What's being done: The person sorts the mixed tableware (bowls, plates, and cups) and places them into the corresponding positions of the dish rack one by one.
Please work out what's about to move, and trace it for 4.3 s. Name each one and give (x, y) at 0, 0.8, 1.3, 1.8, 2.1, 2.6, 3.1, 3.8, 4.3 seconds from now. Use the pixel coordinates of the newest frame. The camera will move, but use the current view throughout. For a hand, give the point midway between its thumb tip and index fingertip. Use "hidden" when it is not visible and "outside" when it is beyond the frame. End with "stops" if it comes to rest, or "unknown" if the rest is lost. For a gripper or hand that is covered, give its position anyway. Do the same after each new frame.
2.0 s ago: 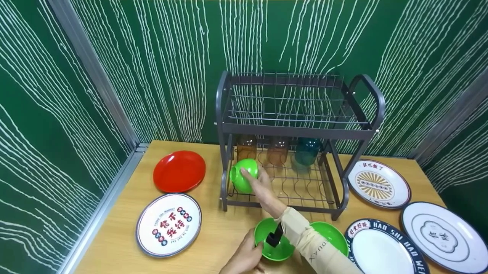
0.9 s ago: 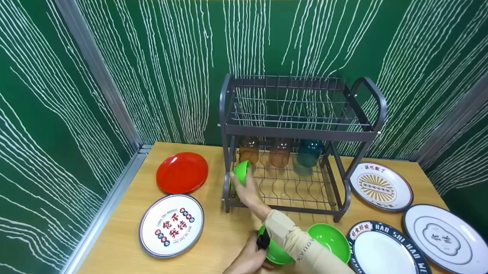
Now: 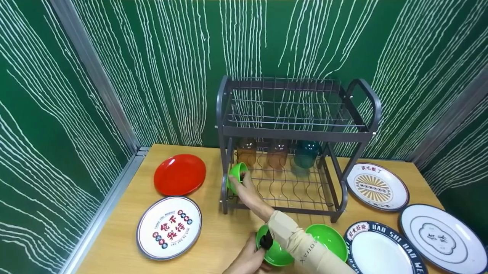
green plastic bowl: (275, 246) (263, 233) (258, 222) (258, 220) (261, 218) (265, 216) (264, 213) (265, 196) (264, 182)
left hand: (277, 237) (263, 222) (255, 211) (258, 208) (259, 210) (259, 210) (260, 205) (262, 206) (283, 222)
right hand: (244, 172) (259, 173) (265, 190) (258, 224) (258, 230) (263, 232) (270, 224) (276, 195) (274, 173)

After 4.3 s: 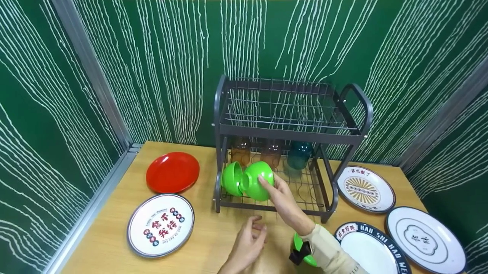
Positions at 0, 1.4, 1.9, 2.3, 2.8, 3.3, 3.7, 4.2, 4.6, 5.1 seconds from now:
green plastic bowl: (258, 181) (244, 179) stops
green plastic bowl: (310, 248) (310, 248) (310, 248) (310, 248) (313, 247) (312, 246) (307, 247) (296, 243) (279, 229) (271, 216)
left hand: (275, 220) (288, 242) (295, 245) (303, 242) (311, 237) (318, 243) (307, 237) (296, 231) (276, 223) (269, 210)
right hand: (268, 172) (254, 168) (251, 171) (254, 167) (262, 168) (266, 174) (271, 177) (282, 182) (290, 198) (275, 229)

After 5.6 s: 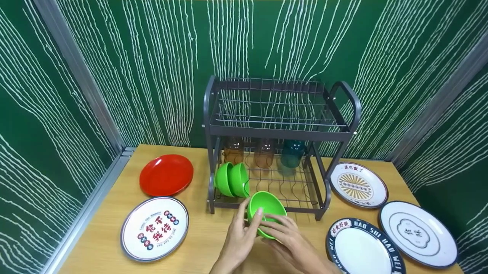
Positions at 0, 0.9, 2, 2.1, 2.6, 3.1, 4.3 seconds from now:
green plastic bowl: (266, 213) (265, 210) (261, 182) (261, 180) (256, 178) (254, 180) (251, 180)
left hand: (266, 201) (262, 200) (274, 217) (277, 222) (278, 237) (254, 232) (187, 220)
right hand: (270, 233) (274, 227) (273, 181) (273, 178) (266, 175) (262, 177) (255, 190)

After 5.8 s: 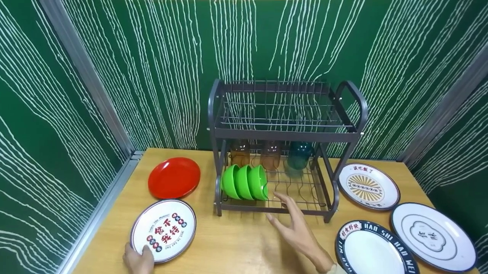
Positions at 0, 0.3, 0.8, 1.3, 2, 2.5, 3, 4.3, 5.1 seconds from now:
white plate with red Chinese characters: (164, 231) (164, 231) (164, 230) (169, 232) (204, 230) (239, 225) (261, 213) (337, 154) (356, 125)
left hand: (144, 244) (144, 245) (138, 237) (142, 236) (174, 219) (207, 205) (236, 184) (228, 175) (234, 155)
right hand: (280, 203) (281, 206) (282, 208) (281, 211) (272, 223) (283, 214) (303, 202) (391, 157) (414, 127)

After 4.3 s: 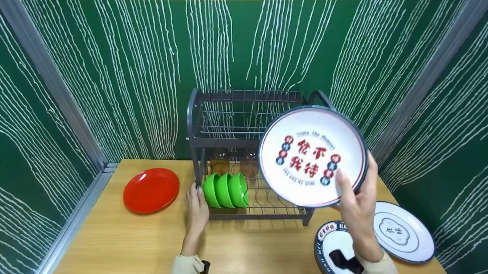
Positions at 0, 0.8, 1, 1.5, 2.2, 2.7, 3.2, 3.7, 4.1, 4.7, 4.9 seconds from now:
white plate with red Chinese characters: (312, 158) (328, 130) (333, 121) (346, 80) (321, 84) (313, 88) stops
left hand: (209, 184) (214, 163) (213, 162) (213, 164) (213, 164) (213, 165) (212, 165) (179, 174) (145, 192) (143, 209) (146, 209)
right hand: (359, 158) (377, 131) (382, 121) (388, 82) (351, 79) (337, 81) (334, 81) (328, 88) (329, 98) (335, 108) (336, 116)

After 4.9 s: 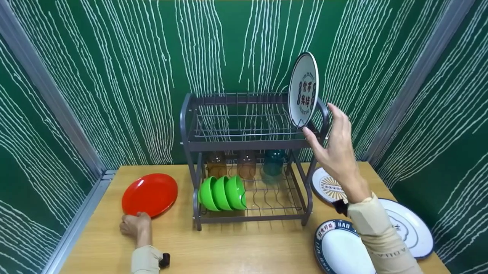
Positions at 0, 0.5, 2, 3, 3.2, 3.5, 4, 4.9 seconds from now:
red plate: (149, 196) (148, 197) (149, 209) (200, 215) (211, 216) (223, 219) (241, 221) (252, 213)
left hand: (145, 215) (135, 210) (121, 216) (166, 206) (177, 205) (189, 204) (207, 201) (222, 189)
right hand: (327, 116) (326, 136) (313, 184) (289, 206) (286, 207) (280, 210) (277, 212) (288, 205)

